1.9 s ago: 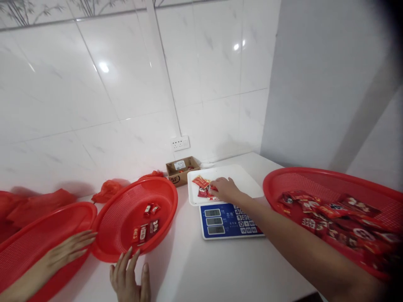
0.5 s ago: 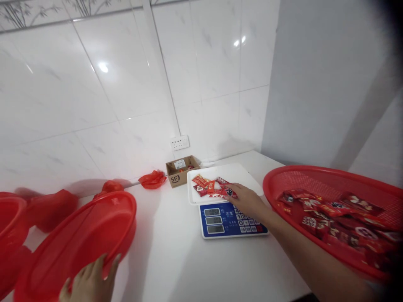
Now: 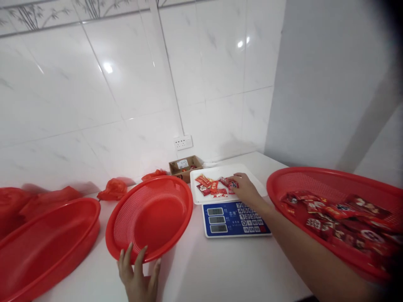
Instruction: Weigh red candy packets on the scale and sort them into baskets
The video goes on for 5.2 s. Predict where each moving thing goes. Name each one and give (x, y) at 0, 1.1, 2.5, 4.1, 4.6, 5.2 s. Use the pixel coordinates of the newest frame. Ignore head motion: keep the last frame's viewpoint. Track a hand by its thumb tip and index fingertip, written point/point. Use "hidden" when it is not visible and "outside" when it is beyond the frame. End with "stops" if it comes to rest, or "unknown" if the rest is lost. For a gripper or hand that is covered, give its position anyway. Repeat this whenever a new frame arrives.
red plastic basket: (150, 218) hidden (147, 224) (138, 216) stops
bunch of red candy packets: (220, 187) (214, 185) (145, 234) stops
right hand: (233, 186)/(227, 179) (213, 174)/(211, 166) (217, 192)/(214, 183) unknown

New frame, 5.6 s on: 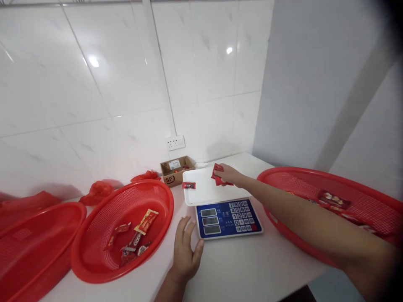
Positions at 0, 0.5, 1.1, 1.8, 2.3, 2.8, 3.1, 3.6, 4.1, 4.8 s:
handful of red candy packets: (218, 174) (203, 181) (202, 182) (210, 185) stops
small red candy packets: hidden hidden hidden hidden hidden hidden (281, 166) (221, 173) (197, 193) (196, 193)
left hand: (197, 239)/(194, 222) (191, 236)/(189, 221) (191, 234)/(190, 221) (188, 233)/(188, 222) (192, 233)/(191, 223) stops
right hand: (211, 173)/(214, 172) (204, 179)/(200, 173) (213, 183)/(202, 179) (225, 180)/(218, 169) (294, 200)/(293, 194) unknown

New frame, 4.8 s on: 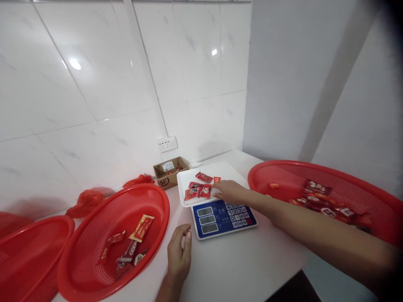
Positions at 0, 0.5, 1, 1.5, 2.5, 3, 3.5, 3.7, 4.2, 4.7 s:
left hand: (189, 233)/(191, 227) (189, 234)/(191, 228) (188, 210)/(188, 201) (222, 185)/(212, 176) (214, 190)/(207, 180) (214, 188)/(207, 178) (213, 245)/(212, 231) (202, 248)/(203, 241) (200, 245)/(203, 243) (202, 247)/(205, 245)
right hand: (214, 194)/(211, 190) (228, 202)/(225, 202) (249, 253)/(256, 268) (252, 256)/(254, 268) (252, 260)/(253, 271) unknown

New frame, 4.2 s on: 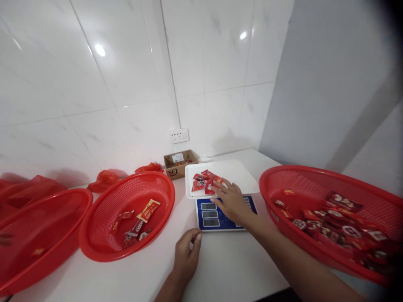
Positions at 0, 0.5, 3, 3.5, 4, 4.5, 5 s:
red plastic basket: (127, 216) (127, 216) hidden (86, 273) (19, 292) (3, 279) (3, 279)
red plastic basket: (43, 238) (43, 238) (43, 238) (43, 238) (43, 238) (140, 199) (145, 220)
right hand: (213, 198)/(210, 189) (205, 193)/(203, 183) (226, 246)/(224, 249) (226, 247)/(224, 249) (226, 246)/(224, 250) (226, 246)/(223, 249) (212, 189)/(211, 179)

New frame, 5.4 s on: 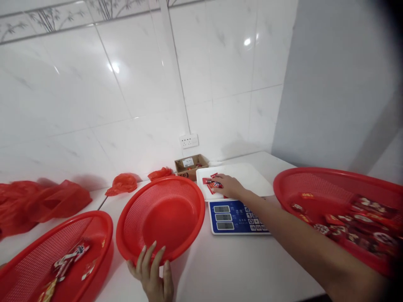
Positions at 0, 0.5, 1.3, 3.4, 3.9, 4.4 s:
red plastic basket: (161, 220) (159, 220) (159, 221) (161, 204) stops
handful of red candy packets: (213, 183) (220, 180) (214, 180) (159, 227) stops
small red candy packets: (215, 185) (217, 169) (148, 221) stops
left hand: (163, 260)/(164, 249) (163, 261)/(163, 250) (163, 261)/(163, 250) (212, 227)/(213, 221) (213, 230)/(216, 225) (214, 230)/(217, 225)
right hand: (213, 189)/(211, 180) (212, 169)/(216, 171) (207, 181)/(210, 173) unknown

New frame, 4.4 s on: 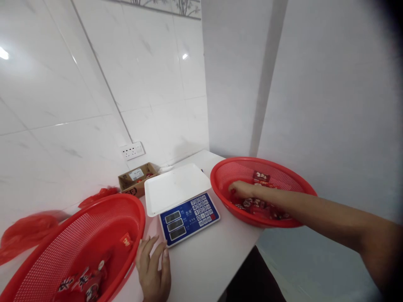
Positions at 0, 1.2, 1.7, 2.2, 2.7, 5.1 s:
few small red candy packets: (233, 191) (179, 184) stops
red and white candy packets: hidden hidden (236, 189) (234, 166) (171, 184) (169, 195)
left hand: (162, 250)/(164, 243) (163, 251)/(165, 243) (163, 249)/(165, 241) (161, 250)/(164, 242) (159, 252)/(162, 243) (152, 249)/(155, 241)
right hand: (234, 191)/(233, 193) (242, 212)/(228, 205) (241, 194)/(235, 192) (231, 164)/(229, 161) (174, 184)/(170, 172) unknown

